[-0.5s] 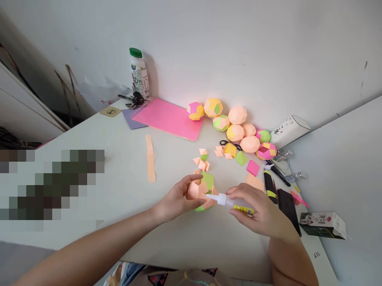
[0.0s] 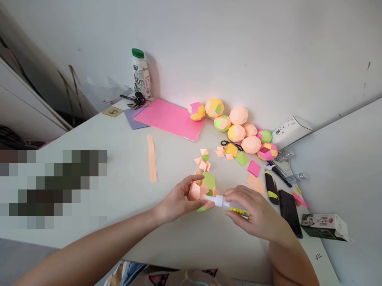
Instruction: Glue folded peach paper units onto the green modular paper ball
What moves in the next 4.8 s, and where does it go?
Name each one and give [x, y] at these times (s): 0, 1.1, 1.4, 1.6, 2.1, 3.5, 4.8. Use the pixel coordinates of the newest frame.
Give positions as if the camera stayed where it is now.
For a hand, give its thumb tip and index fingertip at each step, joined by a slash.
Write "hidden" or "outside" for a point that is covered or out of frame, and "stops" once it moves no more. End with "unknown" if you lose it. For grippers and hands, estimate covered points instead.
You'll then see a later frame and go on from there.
peach and green modular paper ball: [202, 197] [204, 197] [205, 200] [205, 200] [205, 200] [206, 199] [209, 211]
small glue bottle with yellow label: [227, 205] [246, 167] [250, 168] [235, 174] [234, 175] [241, 180] [241, 180]
green paper square: [209, 181] [217, 185] [229, 174] stops
left hand: [207, 202]/[204, 178] [209, 202]/[206, 179] [208, 204]/[205, 182] [208, 204]/[206, 182] [207, 203]/[205, 181] [208, 204]/[204, 180] [205, 195]/[200, 201]
right hand: [230, 212]/[225, 205] [245, 170]/[243, 162] [248, 168]/[246, 160] [233, 176]/[232, 170] [235, 181]/[232, 174] [213, 207]/[216, 201] [211, 209]/[223, 209]

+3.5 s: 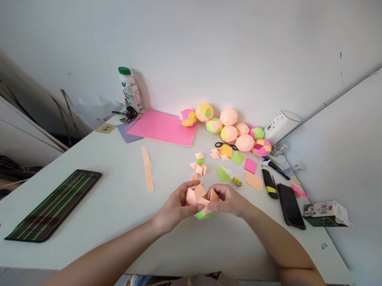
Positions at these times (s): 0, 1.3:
peach and green modular paper ball: [202, 202] [205, 213]
left hand: [203, 206]/[199, 183] [199, 198]/[196, 204]
right hand: [208, 208]/[212, 202] [208, 210]/[219, 209]

